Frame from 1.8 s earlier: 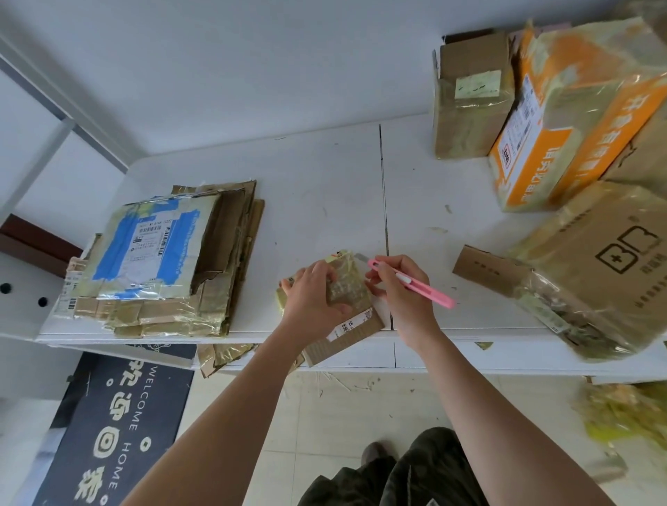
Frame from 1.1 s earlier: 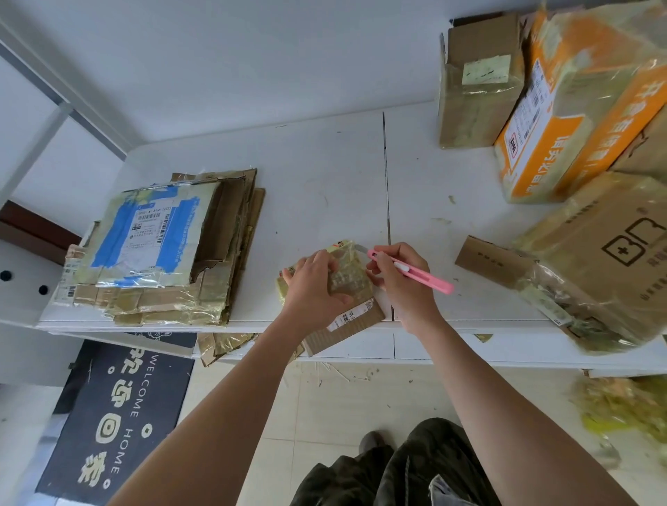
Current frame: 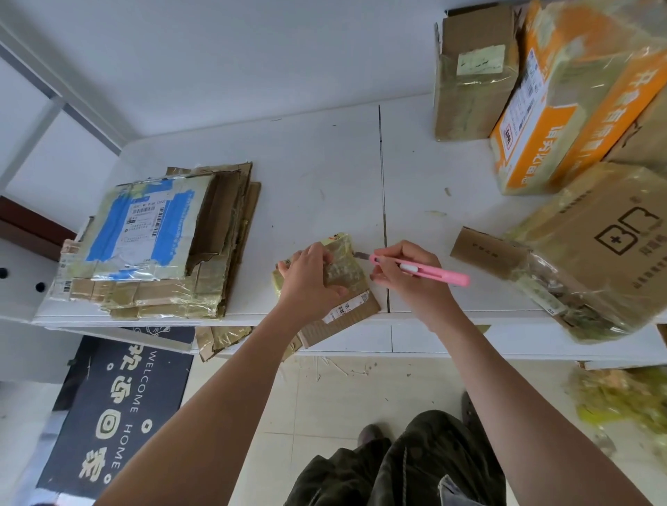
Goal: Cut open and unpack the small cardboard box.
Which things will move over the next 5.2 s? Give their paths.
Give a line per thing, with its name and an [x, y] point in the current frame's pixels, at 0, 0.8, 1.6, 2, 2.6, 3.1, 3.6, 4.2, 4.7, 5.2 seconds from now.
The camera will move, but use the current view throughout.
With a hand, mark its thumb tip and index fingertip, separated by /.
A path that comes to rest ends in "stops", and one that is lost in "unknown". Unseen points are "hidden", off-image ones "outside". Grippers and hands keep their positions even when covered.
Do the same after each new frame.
small taped cardboard box: [329, 291] [329, 291] [328, 289] [328, 289] [329, 290] [332, 289] [319, 288] [314, 293] [314, 294] [323, 291]
pink utility knife: [417, 269] [438, 277] [407, 263] [405, 262] [426, 263] [419, 255] [398, 260] [404, 250] stops
left hand: [343, 285]/[330, 260] [343, 286]/[329, 261] [346, 287]/[332, 240] [345, 287]/[330, 240] [345, 288]/[330, 238] [350, 281]/[327, 241] [305, 268]/[291, 287] [311, 297]/[296, 310] [308, 299]/[297, 307] [292, 282]/[317, 224]
right hand: [380, 263]/[374, 262] [394, 274]/[393, 280] [378, 249]/[371, 248] [372, 250]/[367, 250] [386, 255]/[380, 256] [389, 246]/[385, 248] [394, 256]/[387, 234] [305, 291]/[334, 280] [323, 282]/[327, 291] [394, 264]/[387, 258]

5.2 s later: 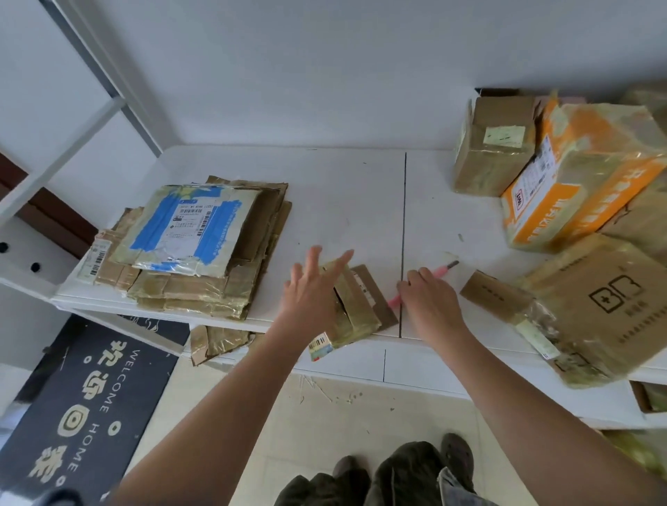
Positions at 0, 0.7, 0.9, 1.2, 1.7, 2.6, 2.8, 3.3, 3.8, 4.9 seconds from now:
small taped cardboard box: [345, 309] [350, 309] [354, 309] [354, 309] [356, 308] [356, 308] [355, 308] [352, 309] [346, 306] [348, 289]
pink utility knife: [422, 284] [462, 302] [446, 307] [450, 323] [440, 329] [442, 335] [436, 335] [449, 345] [419, 307] [409, 312]
left hand: [318, 297]/[350, 248] [356, 291]/[344, 261] [361, 290]/[356, 265] [360, 287]/[357, 272] [360, 287]/[356, 275] [362, 283]/[356, 273] [361, 283]/[356, 274] [362, 281]/[359, 274] [362, 305]/[320, 246] [344, 298]/[320, 285]
right hand: [410, 294]/[404, 289] [439, 288]/[442, 296] [438, 295]/[427, 291] [417, 300]/[419, 303] [410, 303]/[409, 306] [410, 308]/[409, 312] [408, 308]/[407, 313] [413, 320]/[415, 323] [431, 295]/[420, 270] [387, 291]/[382, 270]

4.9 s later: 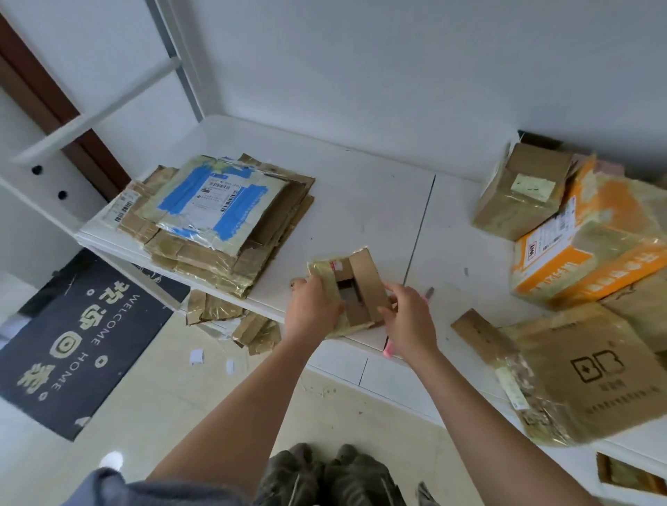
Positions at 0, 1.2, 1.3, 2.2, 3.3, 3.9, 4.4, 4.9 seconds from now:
small taped cardboard box: [347, 293] [378, 264] [375, 261] [349, 251] [340, 281] [183, 167] [142, 189] [158, 205]
left hand: [341, 301]/[322, 283] [343, 249]/[352, 255] [342, 246]/[349, 253] [306, 285]/[317, 265] [309, 258]/[299, 250] [124, 201]/[119, 206] [106, 211]/[88, 199] [129, 230]/[128, 206]
right hand: [383, 305]/[383, 283] [399, 265]/[423, 233] [396, 259]/[413, 234] [404, 264]/[395, 241] [361, 289]/[366, 263] [182, 180]/[188, 153] [140, 191]/[145, 171] [156, 214]/[168, 204]

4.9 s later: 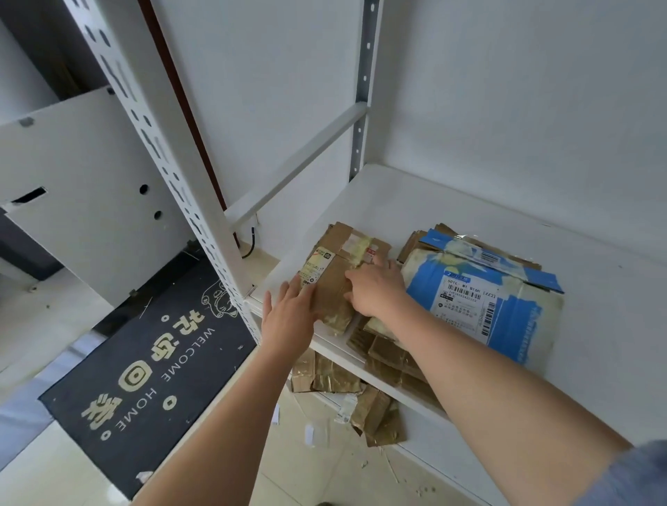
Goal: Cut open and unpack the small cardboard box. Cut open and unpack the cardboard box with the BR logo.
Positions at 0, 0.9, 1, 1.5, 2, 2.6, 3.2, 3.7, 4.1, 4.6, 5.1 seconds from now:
left hand: [316, 307]/[313, 274] outside outside outside outside outside [635, 461]/[615, 467] outside/[665, 351] outside outside outside
right hand: [347, 290]/[352, 275] outside outside outside outside outside outside outside outside outside outside

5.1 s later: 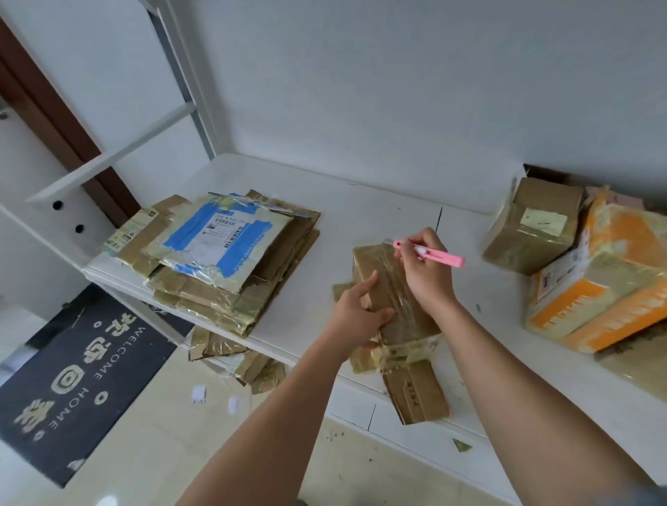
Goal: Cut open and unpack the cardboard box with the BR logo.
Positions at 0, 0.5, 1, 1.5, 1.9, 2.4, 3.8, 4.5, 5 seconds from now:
pink utility knife: [427, 252] [415, 266] [438, 316] [483, 397] [518, 414] [524, 374] [521, 352] [513, 386] [534, 392]
cardboard box with BR logo: [394, 303] [393, 305] [389, 307] [392, 307] [393, 310] [388, 313] stops
left hand: [389, 310]/[375, 270] [389, 309]/[373, 272] [390, 307]/[372, 272] [388, 307]/[368, 271] [397, 311]/[375, 233] [411, 308]/[348, 262] [417, 328]/[400, 269] stops
right hand: [405, 240]/[409, 248] [394, 253]/[402, 258] [407, 298]/[414, 304] [434, 349]/[449, 367] [476, 358]/[479, 368] [488, 322]/[486, 332] [482, 312]/[482, 323] [470, 341]/[472, 355] [486, 342]/[488, 358]

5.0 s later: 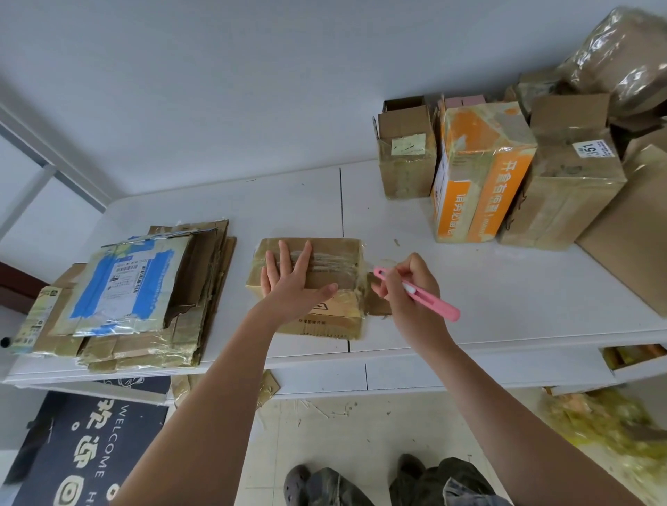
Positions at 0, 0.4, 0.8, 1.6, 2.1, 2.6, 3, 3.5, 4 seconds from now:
pink utility knife: [415, 293] [395, 307] [402, 295] [411, 271] [389, 249] [423, 272] [436, 267] stops
cardboard box with BR logo: [310, 285] [310, 285] [311, 285] [310, 285] [311, 279] [304, 283] [340, 282] stops
left hand: [338, 286]/[309, 241] [336, 287]/[307, 242] [338, 286]/[308, 241] [335, 279]/[308, 241] [286, 266]/[261, 256] [346, 262]/[276, 237] [325, 306]/[353, 247] [361, 299]/[350, 244] [361, 294]/[351, 244]
right hand: [389, 270]/[394, 282] [375, 279]/[380, 292] [380, 269]/[385, 281] [383, 250]/[389, 262] [374, 224]/[379, 233] [400, 250]/[404, 259] [418, 244]/[419, 252] [409, 244]/[414, 255] [411, 243]/[415, 253]

